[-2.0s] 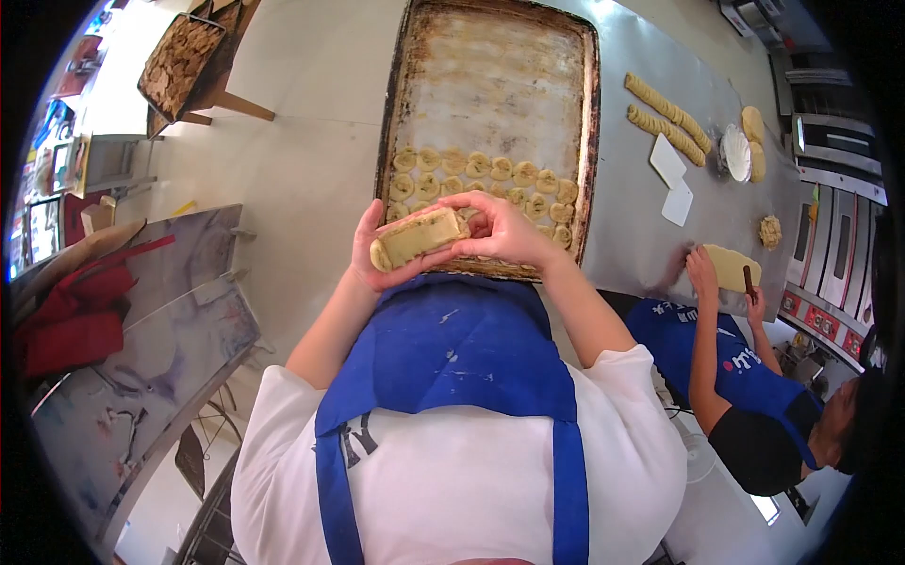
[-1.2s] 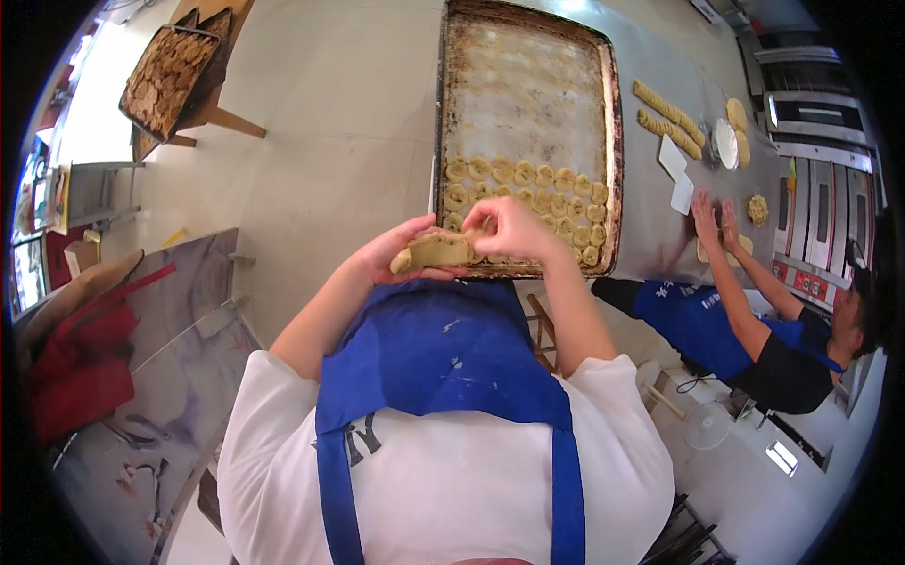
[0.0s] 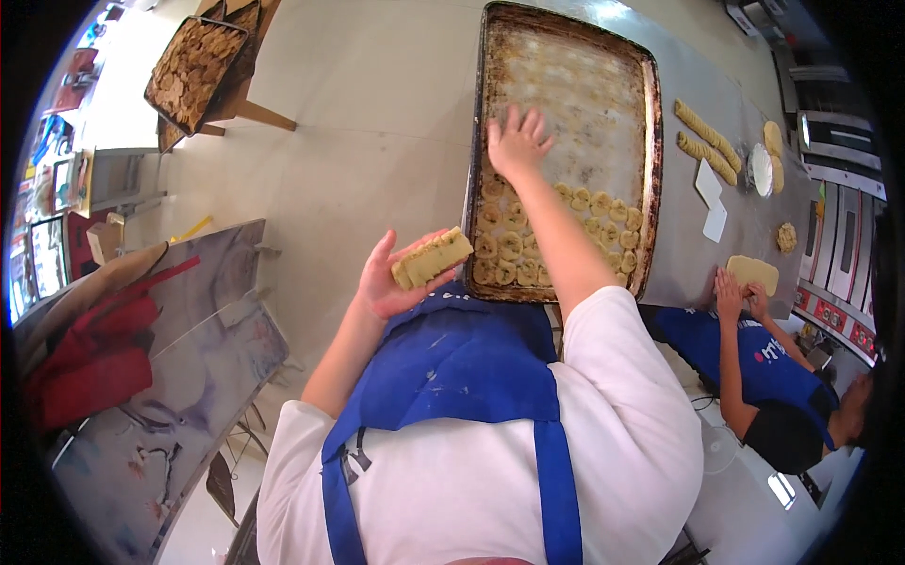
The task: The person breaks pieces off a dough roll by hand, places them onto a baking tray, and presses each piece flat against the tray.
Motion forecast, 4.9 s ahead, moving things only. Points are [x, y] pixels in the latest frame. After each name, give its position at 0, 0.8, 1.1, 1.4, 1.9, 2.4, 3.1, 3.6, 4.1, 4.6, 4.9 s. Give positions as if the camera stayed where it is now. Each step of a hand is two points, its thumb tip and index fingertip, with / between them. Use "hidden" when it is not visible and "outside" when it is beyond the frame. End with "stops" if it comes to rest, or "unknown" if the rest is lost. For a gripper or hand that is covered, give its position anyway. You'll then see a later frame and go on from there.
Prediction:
sliced dough roll: [431, 258] [452, 241] [461, 247] [462, 249] [456, 249] [448, 259] [468, 245] [461, 249] [463, 250] stops
round dough slice: hidden hidden [508, 219] [518, 162] hidden hidden [514, 161] stops
left hand: [390, 226]/[447, 232] [423, 204]/[475, 221] [446, 217]/[475, 230] [433, 214]/[476, 225] [422, 218]/[469, 224] [417, 223]/[462, 234] [449, 211]/[486, 226] [446, 220]/[476, 227] [448, 222]/[480, 227] [442, 222]/[479, 228] [438, 223]/[478, 231]
right hand: [498, 123]/[516, 103] [491, 238]/[482, 215] [496, 235]/[491, 220] [510, 169]/[512, 156] [507, 132]/[514, 113] [516, 121]/[537, 100] [498, 246]/[491, 229] [532, 167]/[531, 154] [531, 167]/[531, 152] [531, 145]/[540, 126] [520, 133]/[534, 108]

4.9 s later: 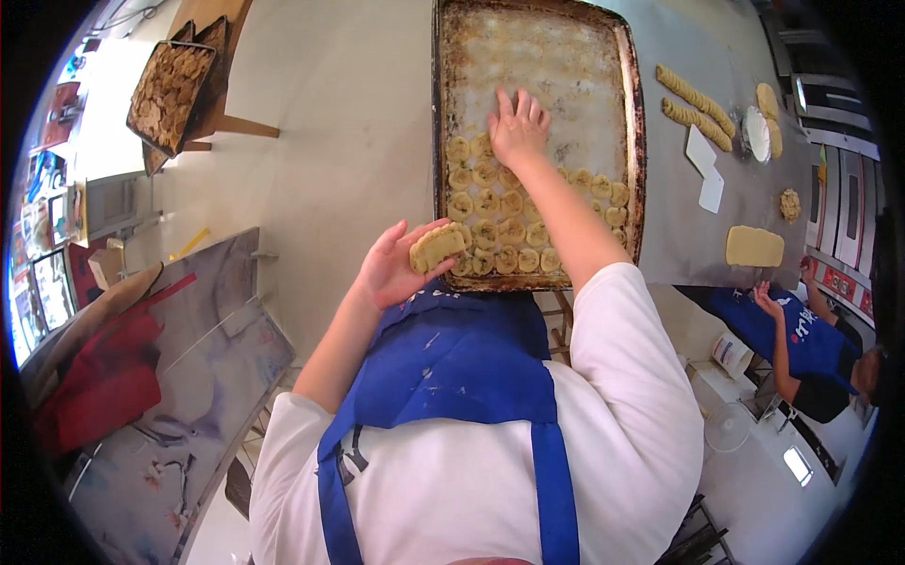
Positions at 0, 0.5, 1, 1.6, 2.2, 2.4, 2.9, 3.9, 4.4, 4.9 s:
sliced dough roll: [440, 247] [431, 253] [467, 258] [556, 272] [564, 256] [548, 248] [508, 221] [494, 227] [494, 223] [484, 217]
round dough slice: hidden hidden hidden hidden hidden hidden [561, 227] hidden hidden [525, 150]
left hand: [404, 218]/[450, 222] [408, 228]/[446, 231] [464, 234]/[482, 235] [543, 248]/[549, 249] [558, 241]/[557, 234] [549, 229]/[550, 227] [521, 227]/[521, 213] [489, 211]/[500, 209] [477, 206]/[497, 202] [476, 202]/[489, 199]
right hand: [492, 115]/[504, 88] [502, 101]/[522, 79] [489, 249]/[488, 241] [583, 289]/[581, 261] [582, 269]/[584, 245] [573, 257]/[574, 239] [556, 235]/[555, 219] [516, 123]/[527, 102] [511, 113]/[529, 90] [504, 201]/[497, 193]

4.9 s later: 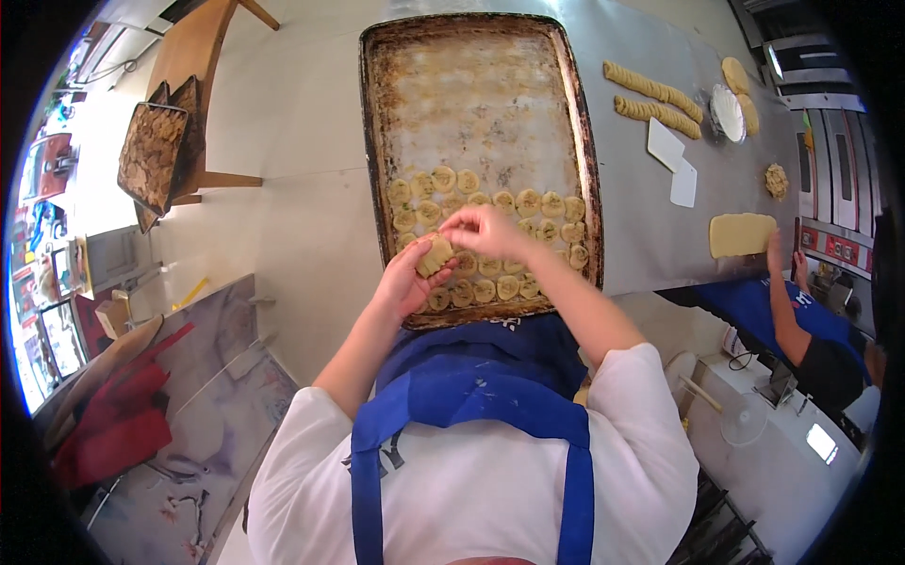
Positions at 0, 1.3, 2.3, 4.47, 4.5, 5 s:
sliced dough roll: [433, 254] [439, 266] [449, 252] [464, 263] [465, 263] [468, 245]
left hand: [423, 240]/[438, 235] [452, 264]/[453, 255] [441, 247]/[453, 238] [457, 258]/[467, 246] [458, 258]/[469, 246] [463, 240]/[471, 234]
right hand: [448, 236]/[443, 228] [488, 184]/[486, 169] [474, 159]/[480, 151] [501, 140]/[521, 110] [501, 140]/[521, 110] [480, 252]/[478, 225]

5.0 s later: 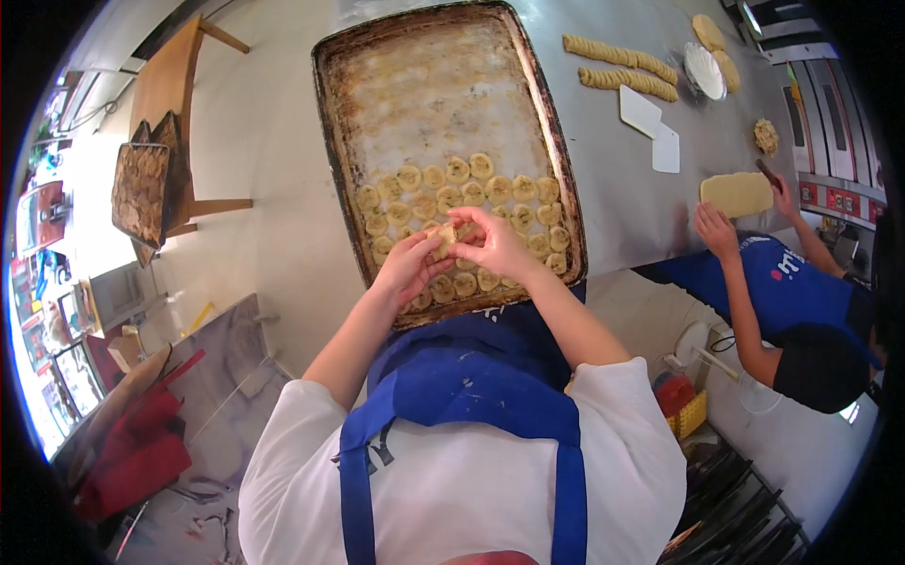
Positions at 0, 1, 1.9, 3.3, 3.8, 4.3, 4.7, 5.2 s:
sliced dough roll: [441, 242] [429, 257] [430, 241] [428, 247] [439, 260] [439, 263] [433, 264] [431, 261]
round dough slice: hidden hidden hidden [459, 186] hidden hidden hidden [444, 128]
left hand: [436, 237]/[445, 229] [433, 262]/[437, 246] [417, 239]/[423, 229] [428, 247]/[432, 244] [435, 260]/[440, 256] [436, 264]/[443, 259] [429, 262]/[438, 258] [428, 261]/[435, 258]
right hand: [452, 247]/[448, 220] [494, 143]/[500, 123] [438, 200]/[441, 172] [455, 207]/[450, 191] [426, 114]/[434, 91] [423, 108]/[437, 78] [420, 104]/[427, 78] [437, 126]/[451, 128]

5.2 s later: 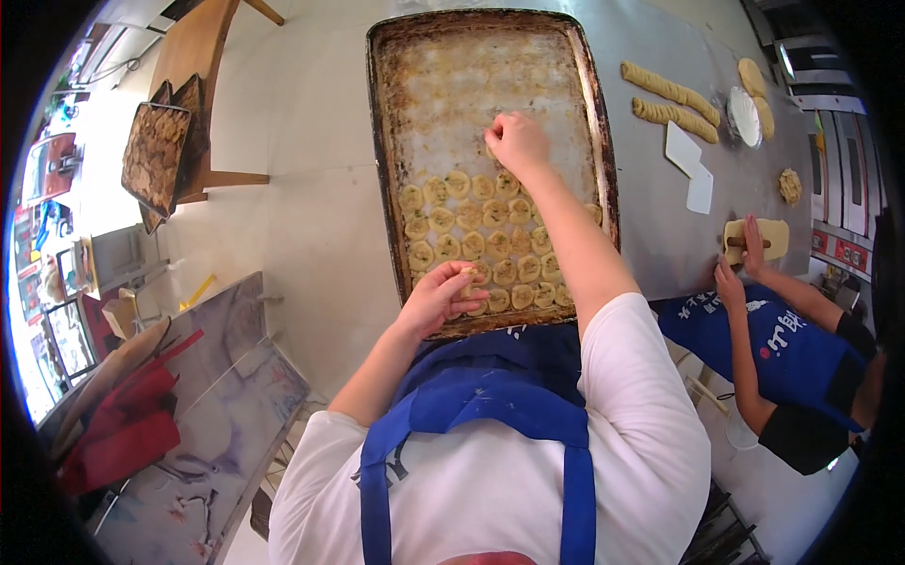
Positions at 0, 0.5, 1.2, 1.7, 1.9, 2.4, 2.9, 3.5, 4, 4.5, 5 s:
sliced dough roll: [468, 273] [468, 277] [482, 286] [477, 284] [479, 282] [479, 282] [478, 279] [480, 280] [481, 278] [479, 253] [491, 162]
round dough slice: [493, 136] [495, 142] [580, 188] [584, 188] stops
left hand: [466, 273]/[472, 269] [465, 277]/[471, 273] [482, 284]/[488, 278] [476, 280]/[482, 276] [477, 278]/[483, 276] [479, 280]/[485, 276] [478, 279]/[484, 274] [480, 280]/[486, 275] [482, 279]/[490, 273] [472, 250]/[483, 243] [457, 233]/[465, 219]
right hand: [487, 132]/[500, 136] [491, 146]/[498, 143] [586, 187]/[575, 181] [578, 193]/[581, 188] [587, 189]/[599, 181] [579, 186]/[582, 178] [565, 207]/[579, 179] [568, 201]/[592, 171] [540, 195]/[556, 160] [482, 275]/[480, 248] [487, 169]/[486, 157]

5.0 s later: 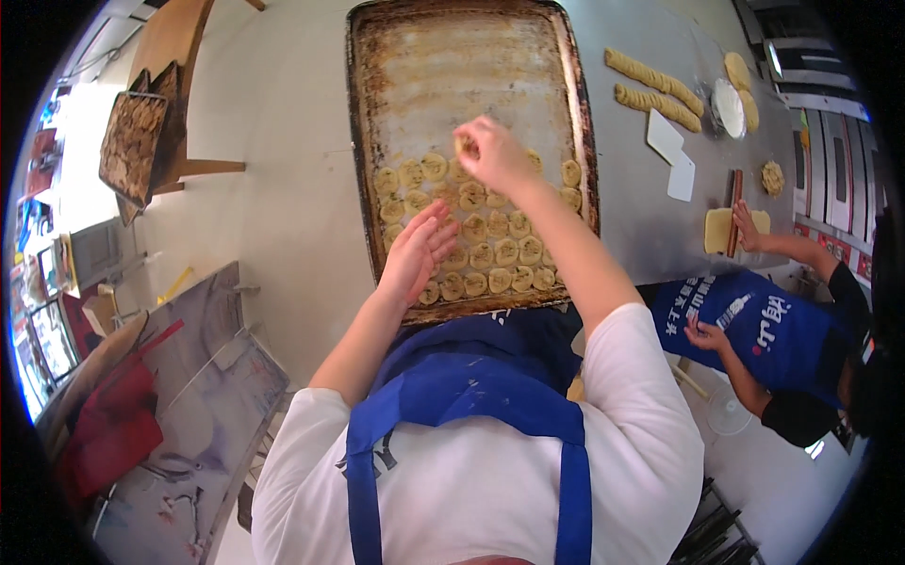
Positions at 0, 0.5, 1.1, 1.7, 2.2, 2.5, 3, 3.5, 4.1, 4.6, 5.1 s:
sliced dough roll: [465, 145] [460, 143] [454, 140] [454, 133] [454, 133] [526, 146] [550, 162] stops
left hand: [430, 217]/[439, 203] [433, 243]/[445, 231] [429, 250]/[440, 236] [414, 256]/[426, 245] [405, 263]/[417, 251] [408, 255]/[420, 245] [416, 257]/[428, 245] [422, 254]/[432, 243] unknown
right hand: [461, 152]/[460, 140] [438, 96]/[451, 80] [431, 99]/[450, 64] [456, 133]/[464, 121] [451, 145]/[455, 123] [516, 156]/[515, 132] [548, 165]/[542, 151] [561, 160]/[558, 153] [549, 183]/[543, 173] [559, 231]/[558, 214] [631, 194]/[632, 173]

